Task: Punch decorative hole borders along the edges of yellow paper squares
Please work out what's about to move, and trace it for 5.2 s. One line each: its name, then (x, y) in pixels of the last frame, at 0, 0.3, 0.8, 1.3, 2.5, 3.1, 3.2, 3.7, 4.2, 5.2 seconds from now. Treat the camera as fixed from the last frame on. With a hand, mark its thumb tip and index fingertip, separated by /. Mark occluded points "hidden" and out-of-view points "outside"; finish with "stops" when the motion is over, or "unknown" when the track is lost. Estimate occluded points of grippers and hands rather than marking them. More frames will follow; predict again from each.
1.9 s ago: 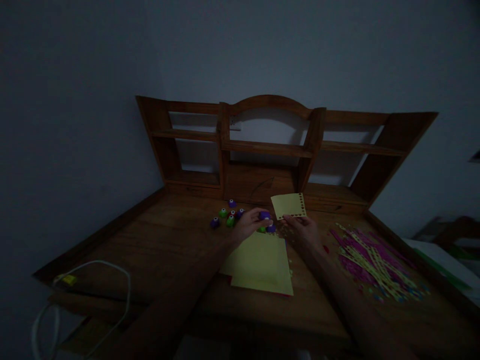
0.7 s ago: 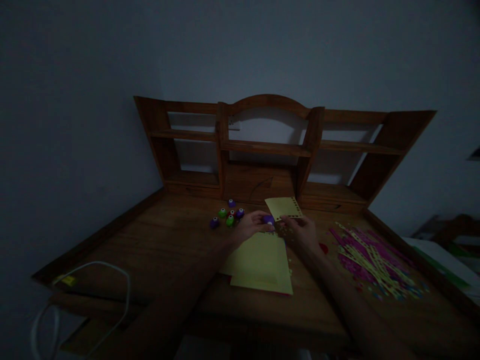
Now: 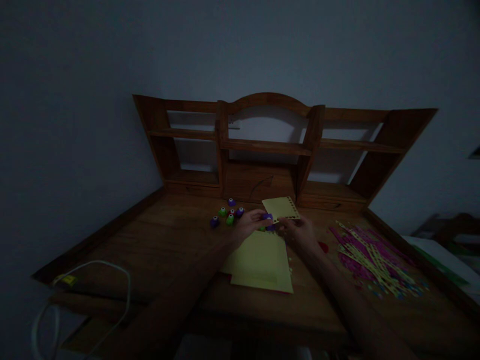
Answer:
right hand: (281, 219)/(281, 221) (278, 222)/(278, 224) (278, 223)/(277, 225) (277, 225)/(276, 228) (279, 221)/(278, 229) stops

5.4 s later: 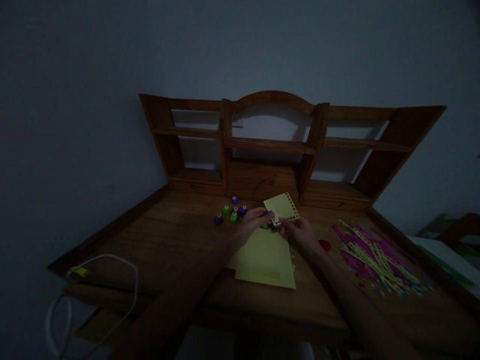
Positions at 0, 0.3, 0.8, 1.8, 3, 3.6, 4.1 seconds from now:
purple craft punch: (271, 214) (270, 214) (270, 215) (270, 215) (266, 211) (258, 212) (255, 216)
left hand: (275, 216)/(275, 215) (274, 215)/(274, 214) (275, 216)/(276, 216) (274, 216)/(276, 216) (272, 212)/(271, 210) (262, 206)/(262, 207) (260, 205)/(260, 218)

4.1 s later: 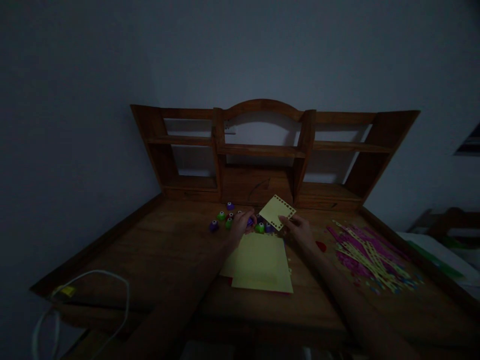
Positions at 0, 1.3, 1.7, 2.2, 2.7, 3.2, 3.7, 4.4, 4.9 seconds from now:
yellow paper square with punched border: (277, 212) (275, 213) (251, 193) (262, 198) (270, 205) (273, 204) (276, 206) (267, 207) (270, 212)
purple craft punch: (251, 221) (258, 240) stops
left hand: (255, 209)/(256, 223) (263, 216)/(262, 220) (249, 206)/(250, 208) (254, 208)/(255, 214) (261, 214)/(262, 221) (263, 216)/(261, 219) (251, 210)/(252, 204) (260, 213)/(258, 222) (266, 221)/(265, 226)
right hand: (282, 219)/(282, 223) (283, 216)/(284, 221) (287, 214)/(285, 213) (281, 218)/(279, 215) (282, 217)/(280, 220) (286, 215)/(283, 217) (288, 214)/(285, 216) (284, 216)/(282, 216) (288, 213)/(286, 213)

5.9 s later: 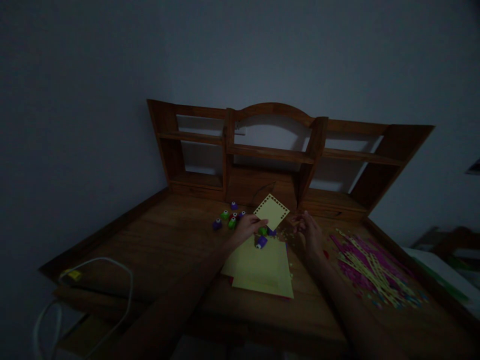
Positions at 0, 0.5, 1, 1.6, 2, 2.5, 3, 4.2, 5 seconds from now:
yellow paper square with punched border: (271, 212) (260, 203) (241, 195) (243, 196) (243, 196) (242, 195) (246, 196) (268, 212) (269, 212)
purple craft punch: (271, 232) (271, 232) (271, 232) (271, 232) (271, 232) (271, 232) (272, 232) (281, 227) (282, 225)
left hand: (269, 222)/(264, 229) (260, 212)/(255, 222) (242, 202)/(243, 211) (244, 203)/(244, 212) (243, 203)/(245, 212) (243, 202)/(244, 211) (244, 203)/(245, 213) (269, 223)/(260, 233) (268, 223)/(259, 232)
right hand: (307, 214)/(298, 220) (309, 214)/(299, 220) (288, 222)/(288, 216) (275, 235)/(271, 228) (275, 235)/(272, 229) (276, 235)/(272, 228) (275, 236)/(272, 230) (280, 230)/(279, 225) (281, 228)/(278, 224)

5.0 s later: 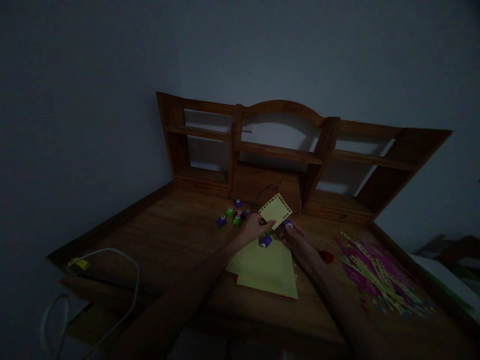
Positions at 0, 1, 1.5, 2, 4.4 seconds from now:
left hand: (274, 222)/(264, 231) (275, 224)/(275, 226) (277, 225)/(276, 227) (277, 225)/(277, 226) (276, 224)/(273, 232)
right hand: (287, 228)/(284, 224) (281, 231)/(280, 230) (281, 231)/(283, 235) (282, 230)/(283, 232) (277, 232)/(278, 231)

